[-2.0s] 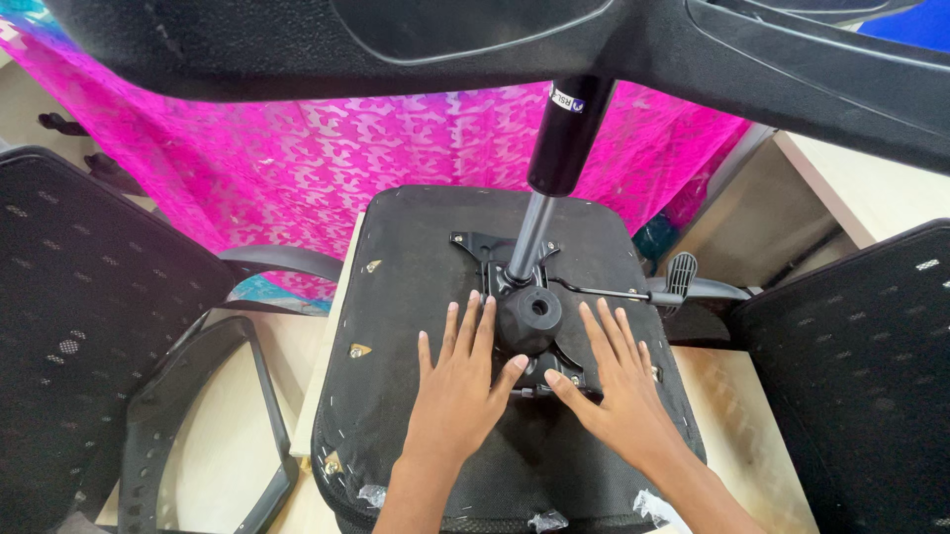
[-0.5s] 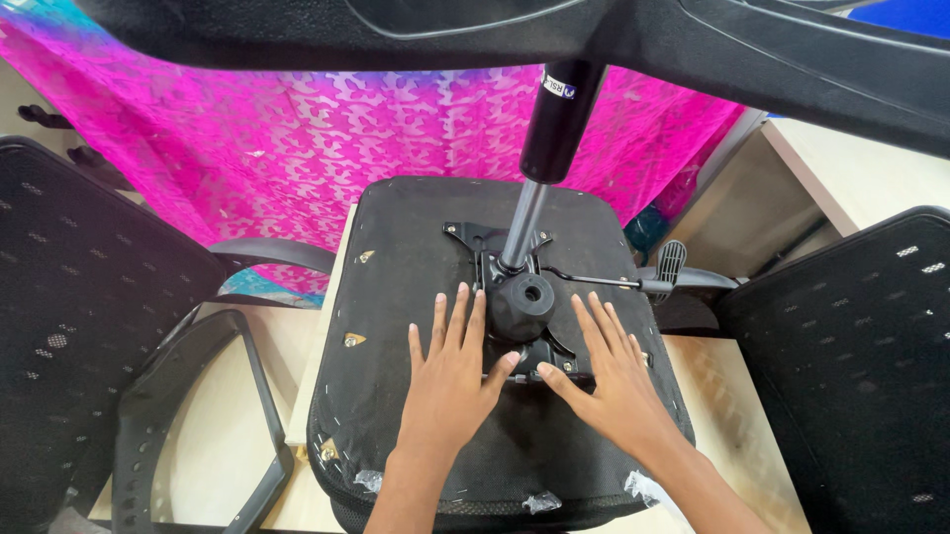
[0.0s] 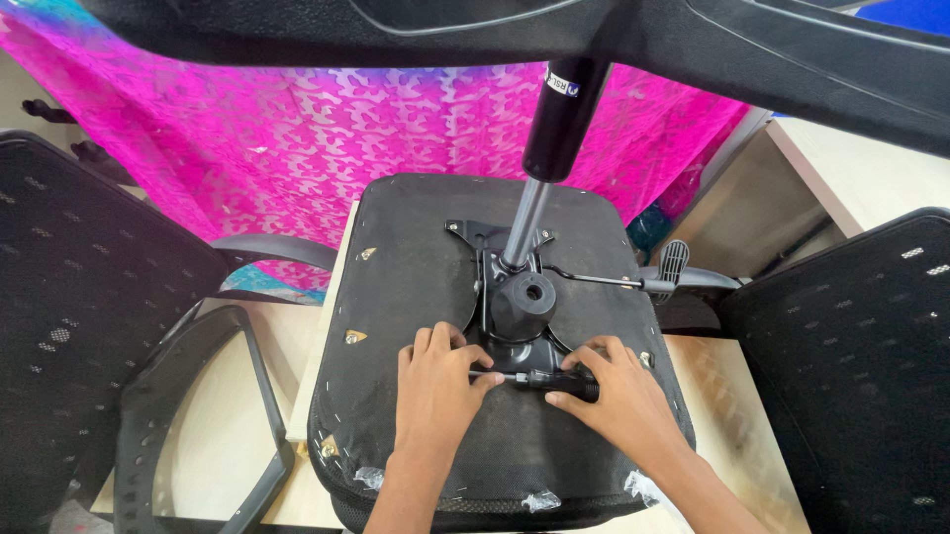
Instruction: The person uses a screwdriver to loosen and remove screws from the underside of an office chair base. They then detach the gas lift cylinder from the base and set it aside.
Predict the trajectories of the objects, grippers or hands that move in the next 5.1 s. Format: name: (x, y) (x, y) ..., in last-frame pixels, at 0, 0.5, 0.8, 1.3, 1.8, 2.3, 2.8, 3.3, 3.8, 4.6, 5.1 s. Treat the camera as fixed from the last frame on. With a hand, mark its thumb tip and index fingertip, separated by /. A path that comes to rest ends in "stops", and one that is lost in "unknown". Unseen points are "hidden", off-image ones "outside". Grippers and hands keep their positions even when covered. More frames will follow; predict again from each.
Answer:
black-handled screwdriver: (546, 380) (576, 360) (619, 324) (648, 320) (642, 324) (635, 321) (625, 315) (623, 317) (622, 316) (626, 312) (628, 311)
left hand: (499, 383)/(486, 362) (503, 372)/(489, 369) (553, 367)/(540, 359) (573, 374)/(570, 364) (575, 372)/(567, 366) stops
right hand: (551, 401)/(569, 364) (576, 355)/(593, 336) (639, 298)/(661, 280) (651, 287)/(687, 264) (646, 289)/(691, 263) (634, 281)/(676, 246) (620, 278)/(670, 233) (623, 283)/(682, 233) (647, 276)/(662, 243) (647, 271)/(674, 232) (664, 275)/(688, 231)

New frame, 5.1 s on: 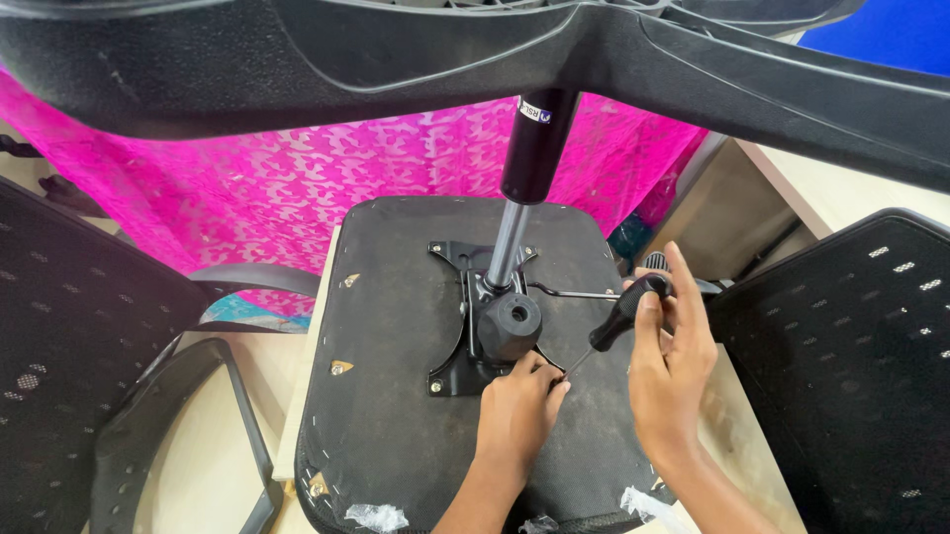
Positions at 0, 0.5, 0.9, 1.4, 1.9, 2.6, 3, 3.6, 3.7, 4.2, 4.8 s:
left hand: (564, 383)/(557, 379) (565, 385)/(555, 379) (564, 386)/(555, 380) (565, 385)/(554, 379) (564, 385)/(554, 378) (563, 386)/(554, 377) (564, 385)/(554, 377) (565, 387)/(554, 379) (565, 387)/(554, 378) (601, 368)/(573, 322) (619, 345)/(604, 297)
right hand: (644, 292)/(664, 248) (637, 290)/(638, 254) (639, 290)/(642, 256) (625, 294)/(638, 263) (629, 288)/(636, 263) (629, 294)/(636, 264) (627, 294)/(637, 264) (633, 295)/(656, 252) (629, 292)/(626, 254) (626, 294)/(636, 263) (625, 295)/(657, 254)

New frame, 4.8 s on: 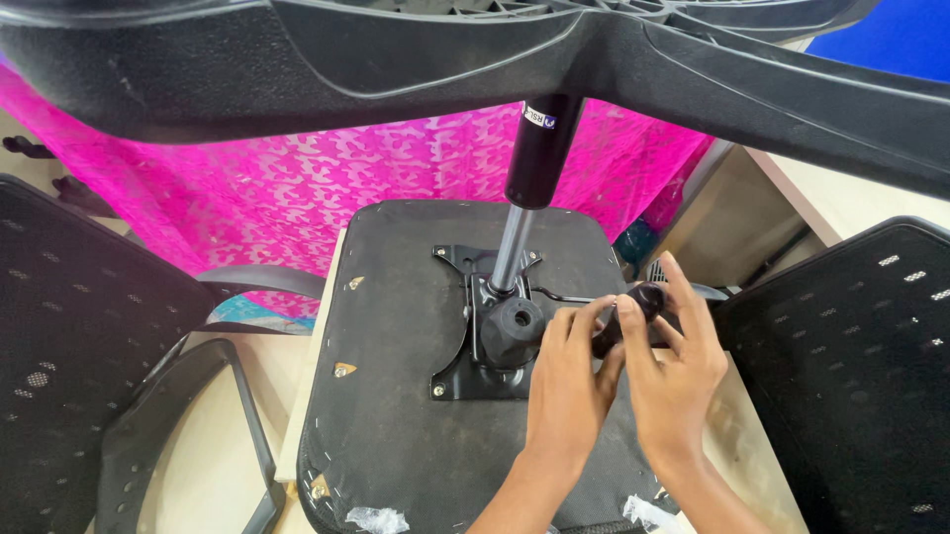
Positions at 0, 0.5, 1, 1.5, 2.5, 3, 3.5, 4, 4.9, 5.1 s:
black-handled screwdriver: (612, 332) (616, 324) (623, 323) (626, 317) (624, 321) (617, 330) stops
right hand: (629, 300)/(662, 259) (628, 304)/(666, 262) (645, 303)/(667, 262) (644, 304)/(667, 257) (654, 298)/(662, 257) (631, 299)/(662, 255) (627, 307)/(659, 264) (635, 304)/(667, 258) stops

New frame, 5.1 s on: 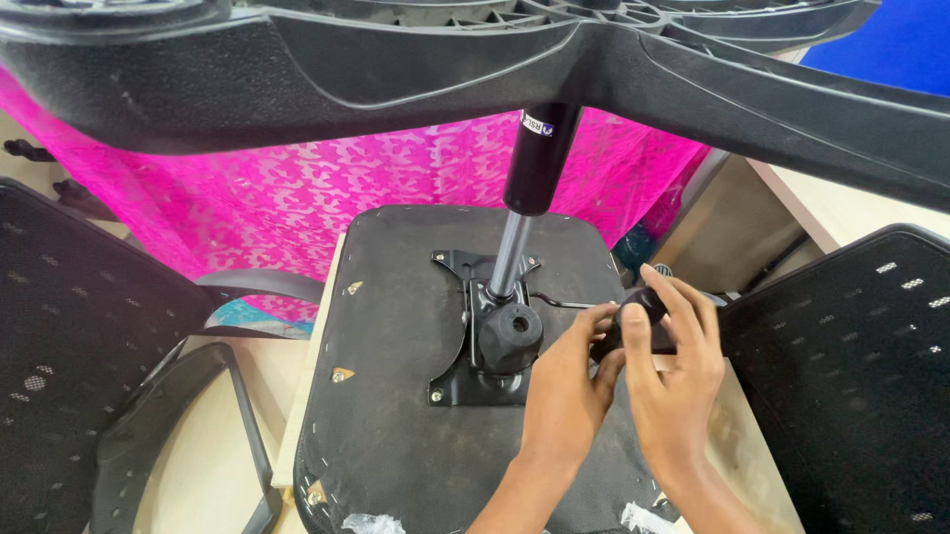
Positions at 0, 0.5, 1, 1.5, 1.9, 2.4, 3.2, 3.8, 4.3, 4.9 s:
left hand: (626, 352)/(610, 307) (629, 359)/(610, 311) (628, 361)/(607, 308) (628, 359)/(611, 304) (629, 356)/(607, 308) (625, 357)/(615, 303) (625, 356)/(613, 317) (626, 350)/(609, 310) (633, 348)/(618, 306) (636, 351)/(629, 296)
right hand: (633, 308)/(649, 271) (628, 312)/(650, 278) (626, 317)/(658, 274) (630, 313)/(656, 271) (624, 315)/(650, 274) (635, 312)/(663, 268) (621, 320)/(652, 278) (622, 317)/(658, 269) (627, 310)/(662, 270) (654, 311)/(664, 273)

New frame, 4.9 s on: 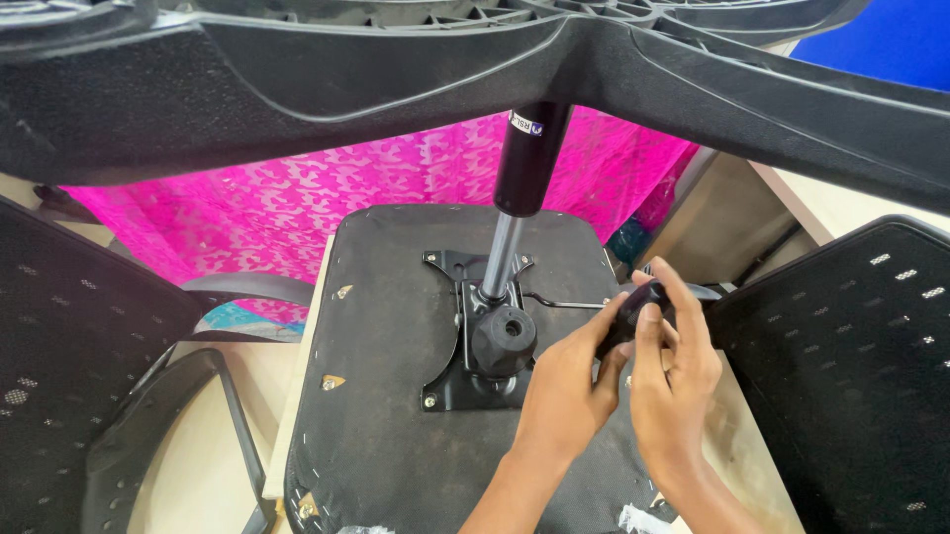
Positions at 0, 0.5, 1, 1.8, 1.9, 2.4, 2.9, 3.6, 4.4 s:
right hand: (645, 310)/(655, 270) (637, 314)/(652, 263) (644, 320)/(658, 270) (630, 318)/(654, 271) (633, 321)/(644, 274) (637, 321)/(644, 275) (623, 316)/(649, 277) (647, 315)/(676, 272) (632, 308)/(648, 272)

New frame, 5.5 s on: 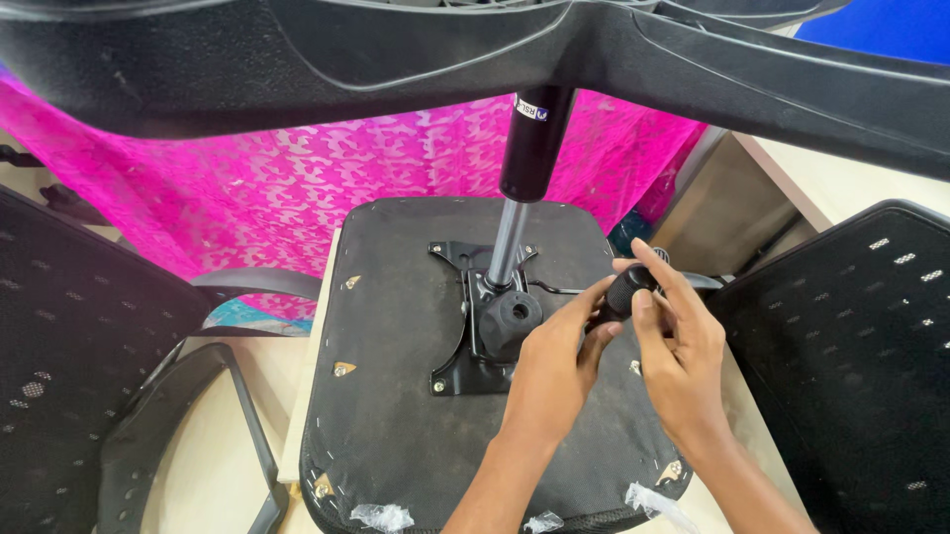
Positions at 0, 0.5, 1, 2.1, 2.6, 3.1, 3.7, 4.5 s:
left hand: (620, 325)/(607, 276) (623, 328)/(610, 298) (618, 323)/(605, 286) (622, 326)/(604, 289) (615, 328)/(614, 294) (627, 334)/(602, 296) (622, 325)/(615, 292) (628, 332)/(611, 283)
right hand: (638, 296)/(635, 245) (643, 290)/(647, 244) (637, 290)/(631, 244) (626, 285)/(641, 250) (637, 285)/(653, 248) (635, 289)/(652, 253) (649, 284)/(662, 241) (629, 287)/(649, 246)

